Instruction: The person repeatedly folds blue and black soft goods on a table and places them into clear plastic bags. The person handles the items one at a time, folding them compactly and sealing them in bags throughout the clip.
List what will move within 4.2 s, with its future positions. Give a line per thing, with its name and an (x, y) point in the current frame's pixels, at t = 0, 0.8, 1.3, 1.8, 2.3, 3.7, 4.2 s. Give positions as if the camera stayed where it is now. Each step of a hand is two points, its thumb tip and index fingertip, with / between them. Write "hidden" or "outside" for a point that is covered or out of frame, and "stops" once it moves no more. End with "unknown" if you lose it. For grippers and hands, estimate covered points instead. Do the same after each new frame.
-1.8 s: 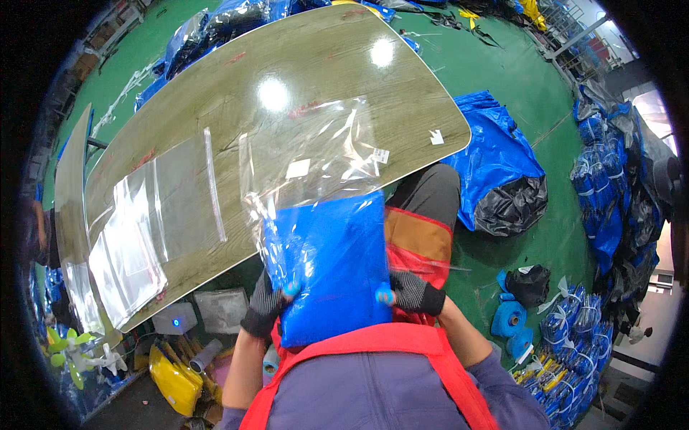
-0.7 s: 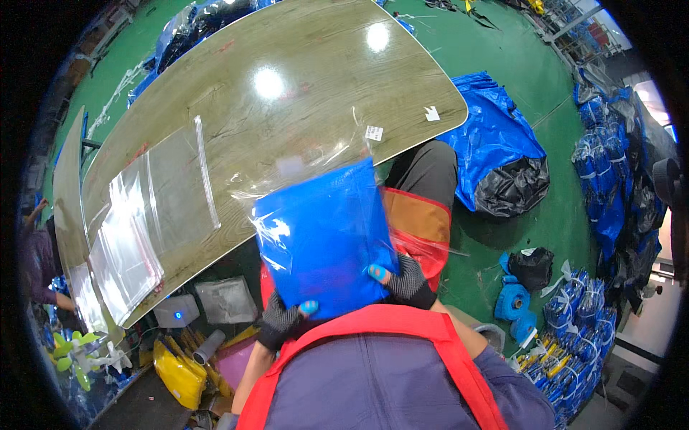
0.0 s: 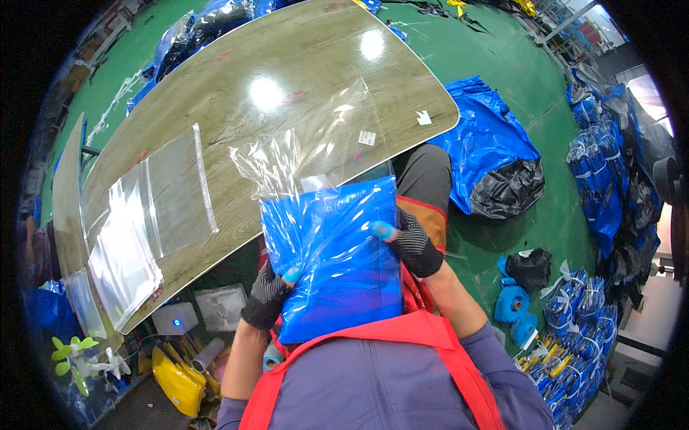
folded blue and black tarp bag: (334, 260) (311, 262) (310, 262) (313, 256) (310, 235) (328, 216) (323, 241)
clear plastic packaging bag: (325, 199) (306, 227) (307, 234) (308, 243) (315, 259) (323, 190) (319, 224)
left hand: (283, 258)/(279, 238) (265, 261)/(269, 245) (270, 259)/(266, 240) (275, 286)/(267, 249) (244, 213)/(226, 175) (261, 158)/(267, 130) (245, 185)/(260, 192)
right hand: (373, 235)/(358, 218) (354, 266)/(344, 235) (347, 253)/(337, 233) (369, 248)/(351, 230) (359, 176)/(345, 148) (317, 101)/(293, 102) (360, 173)/(359, 174)

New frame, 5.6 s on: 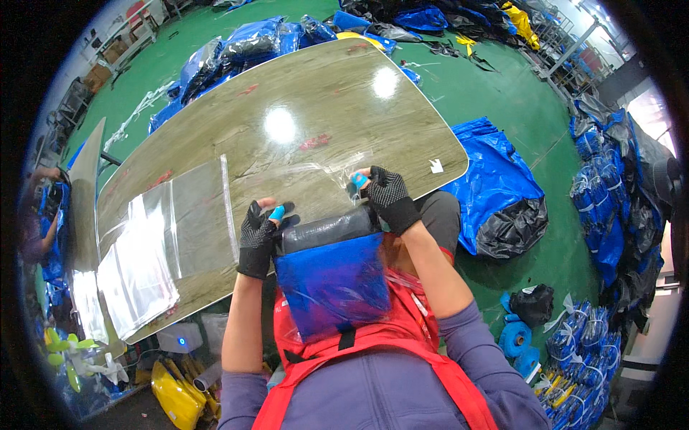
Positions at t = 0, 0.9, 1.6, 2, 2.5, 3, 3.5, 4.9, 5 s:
folded blue and black tarp bag: (332, 274) (325, 267) (323, 272) (328, 274) (226, 90) hidden hidden hidden hidden
clear plastic packaging bag: (328, 256) (322, 258) (323, 268) (327, 270) (227, 86) hidden hidden hidden hidden
large blue and black tarp bag with handles: (498, 188) (498, 188) (498, 188) (498, 188) (498, 188) (507, 168) (383, 161) (320, 168) (320, 179)
thin adhesive backing strip: hidden (370, 156) (405, 155) hidden hidden hidden hidden hidden hidden
left hand: (271, 205)/(278, 202) (239, 195)/(255, 189) (247, 277)/(261, 266) (280, 239)/(258, 220) (170, 121)/(190, 106) (375, 198)/(371, 176) (196, 39)/(243, 54) (335, 192)/(337, 148) (334, 192)/(334, 147)
right hand: (353, 177)/(355, 177) (371, 71)/(373, 74) (395, 241)/(385, 225) (359, 205)/(362, 189) (442, 276)/(451, 265) (489, 177)/(486, 183) (349, 347)/(311, 337) (422, 76)/(427, 64) (431, 88)/(447, 78)

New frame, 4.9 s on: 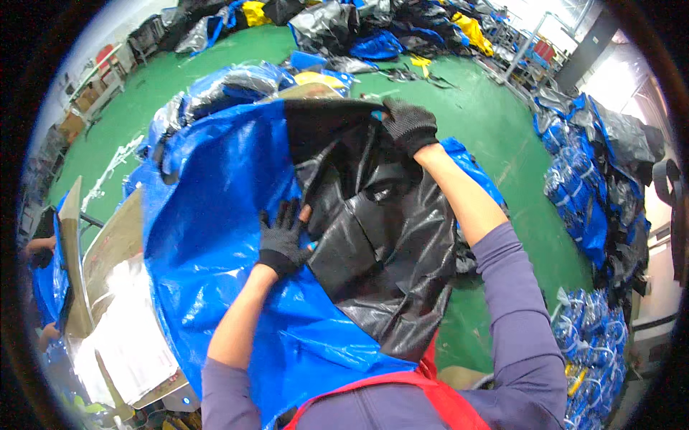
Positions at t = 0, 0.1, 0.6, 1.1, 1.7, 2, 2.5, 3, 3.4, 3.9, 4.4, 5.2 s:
large blue and black tarp bag with handles: (291, 247) (293, 248) (281, 272) (289, 275) (278, 269) (272, 268) (271, 250) (297, 273) (300, 277) (295, 299) (290, 299) (320, 260)
left hand: (311, 248)/(306, 204) (310, 247)/(304, 204) (317, 244)/(296, 198) (346, 230)/(340, 207) (223, 387)/(189, 387) (208, 411)/(201, 410) (388, 193)/(379, 156) (192, 236)/(185, 227) (198, 248)/(177, 228) (147, 243)/(131, 245) (182, 247)/(170, 218) (301, 252)/(289, 220)
right hand: (380, 120)/(384, 105) (390, 132)/(405, 117) (398, 203)/(405, 191) (401, 167)/(419, 114) (364, 107)/(365, 96) (374, 110)/(370, 100) (342, 151)/(331, 135) (371, 242)/(353, 240) (353, 232)/(340, 201) unknown

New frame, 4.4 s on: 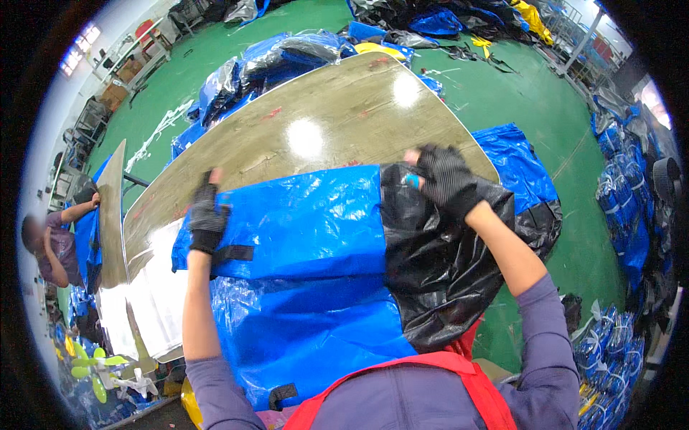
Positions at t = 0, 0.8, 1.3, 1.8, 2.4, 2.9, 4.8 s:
large blue and black tarp bag with handles: (344, 269) (367, 236) (368, 212) (364, 218) (385, 212) (390, 211) (399, 225)
left hand: (233, 207)/(222, 177) (359, 221)/(349, 188) (383, 237)/(397, 210) (227, 300)/(223, 291) (310, 245)/(296, 209) (390, 224)/(398, 191) (425, 230)/(409, 184)
right hand: (411, 190)/(411, 159) (449, 275)/(431, 235) (437, 185)/(437, 178) (453, 189)/(453, 188) (457, 205)/(466, 158) (448, 251)/(445, 215) (442, 175)/(451, 153)

